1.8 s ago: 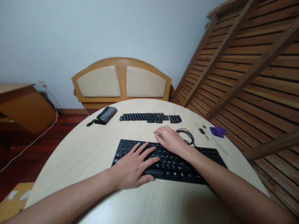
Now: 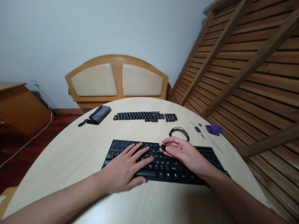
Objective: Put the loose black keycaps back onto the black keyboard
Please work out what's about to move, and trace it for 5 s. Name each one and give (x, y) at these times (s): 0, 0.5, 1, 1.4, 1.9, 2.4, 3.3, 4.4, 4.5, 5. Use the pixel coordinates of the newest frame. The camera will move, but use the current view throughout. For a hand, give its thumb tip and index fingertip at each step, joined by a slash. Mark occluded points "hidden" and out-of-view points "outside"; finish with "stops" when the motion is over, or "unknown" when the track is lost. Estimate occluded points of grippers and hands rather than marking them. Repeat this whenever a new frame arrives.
small black keycap: (163, 147) (161, 153) (157, 160) stops
small black keycap: (146, 120) (146, 120) (146, 120) (146, 120) (146, 120) (146, 120) (147, 121) (162, 147) (163, 153) (164, 157)
right hand: (165, 148)/(162, 144) (162, 154)/(158, 151) (160, 161)/(156, 158) (159, 162)/(155, 161) (162, 163)/(159, 165) (163, 164)/(162, 169) (150, 130)/(147, 125) (163, 149)/(159, 146) (164, 154)/(161, 153) (165, 157)/(161, 155)

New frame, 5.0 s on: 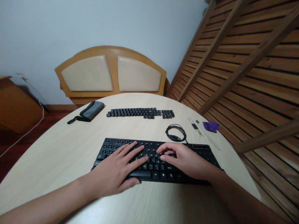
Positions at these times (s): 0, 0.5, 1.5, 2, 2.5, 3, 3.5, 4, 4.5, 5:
small black keycap: (145, 117) (145, 117) (145, 117) (145, 117) (145, 117) (145, 117) (145, 117) (149, 131) (165, 148) (164, 158)
right hand: (161, 156)/(157, 154) (161, 159)/(156, 157) (161, 162)/(158, 165) (162, 160)/(160, 164) (162, 159)/(160, 166) (157, 146)/(154, 145) (143, 125)/(143, 116) (151, 132)/(148, 131) (166, 149)/(163, 147) (165, 157)/(162, 156)

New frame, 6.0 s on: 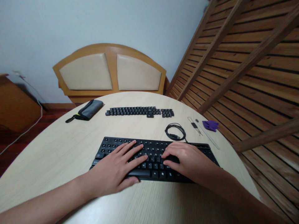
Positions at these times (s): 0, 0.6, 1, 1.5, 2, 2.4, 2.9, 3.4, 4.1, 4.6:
black keyboard: (156, 159) (156, 159) (156, 159) (156, 159) (156, 159) (156, 159) (155, 159) (142, 162) stops
wide black keycap: (150, 116) (150, 116) (150, 116) (150, 116) (150, 116) (150, 116) (152, 124) (163, 151) (155, 159) (155, 161)
right hand: (165, 161)/(162, 158) (166, 161)/(162, 160) (166, 161)/(163, 163) (167, 161)/(166, 166) (164, 159)/(162, 161) (153, 124)/(150, 118) (153, 125)/(152, 124) (164, 153)/(158, 151) (158, 159)/(156, 157) (158, 162)/(154, 160)

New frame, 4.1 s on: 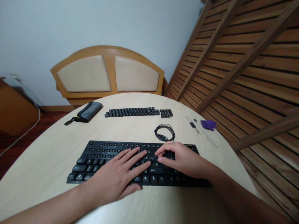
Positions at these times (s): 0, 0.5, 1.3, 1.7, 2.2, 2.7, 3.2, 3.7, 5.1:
black keyboard: (142, 162) (142, 162) (142, 162) (142, 162) (142, 162) (142, 162) (141, 164) (128, 164) (115, 159)
small black keycap: (163, 116) (163, 116) (163, 116) (163, 116) (163, 116) (163, 116) (163, 116) (163, 116) (163, 134)
right hand: (158, 159)/(155, 158) (157, 162)/(154, 160) (157, 166)/(157, 164) (159, 165)/(156, 166) (159, 165)/(156, 166) (157, 164)/(157, 165) (165, 150)/(162, 152) (170, 137)/(163, 131) (165, 134)/(160, 131)

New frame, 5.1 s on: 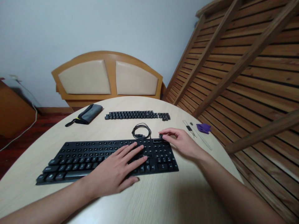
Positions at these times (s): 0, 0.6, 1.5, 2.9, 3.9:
small black keycap: (161, 136) (158, 148) (157, 154) stops
right hand: (162, 136)/(158, 133) (159, 150)/(155, 148) (157, 157)/(154, 154) (162, 155)/(156, 158) (161, 155)/(157, 158)

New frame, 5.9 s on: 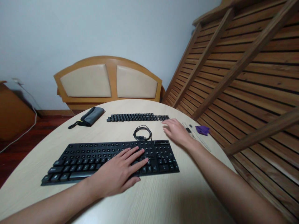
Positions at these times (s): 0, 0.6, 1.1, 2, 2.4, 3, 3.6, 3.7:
small black keycap: (164, 122) (164, 127) (167, 135) (164, 152) (164, 154) stops
right hand: (164, 128)/(161, 124) (165, 130)/(162, 128) (168, 135)/(165, 132) (165, 154)/(162, 153) (165, 156)/(161, 155) (168, 156)/(165, 161) stops

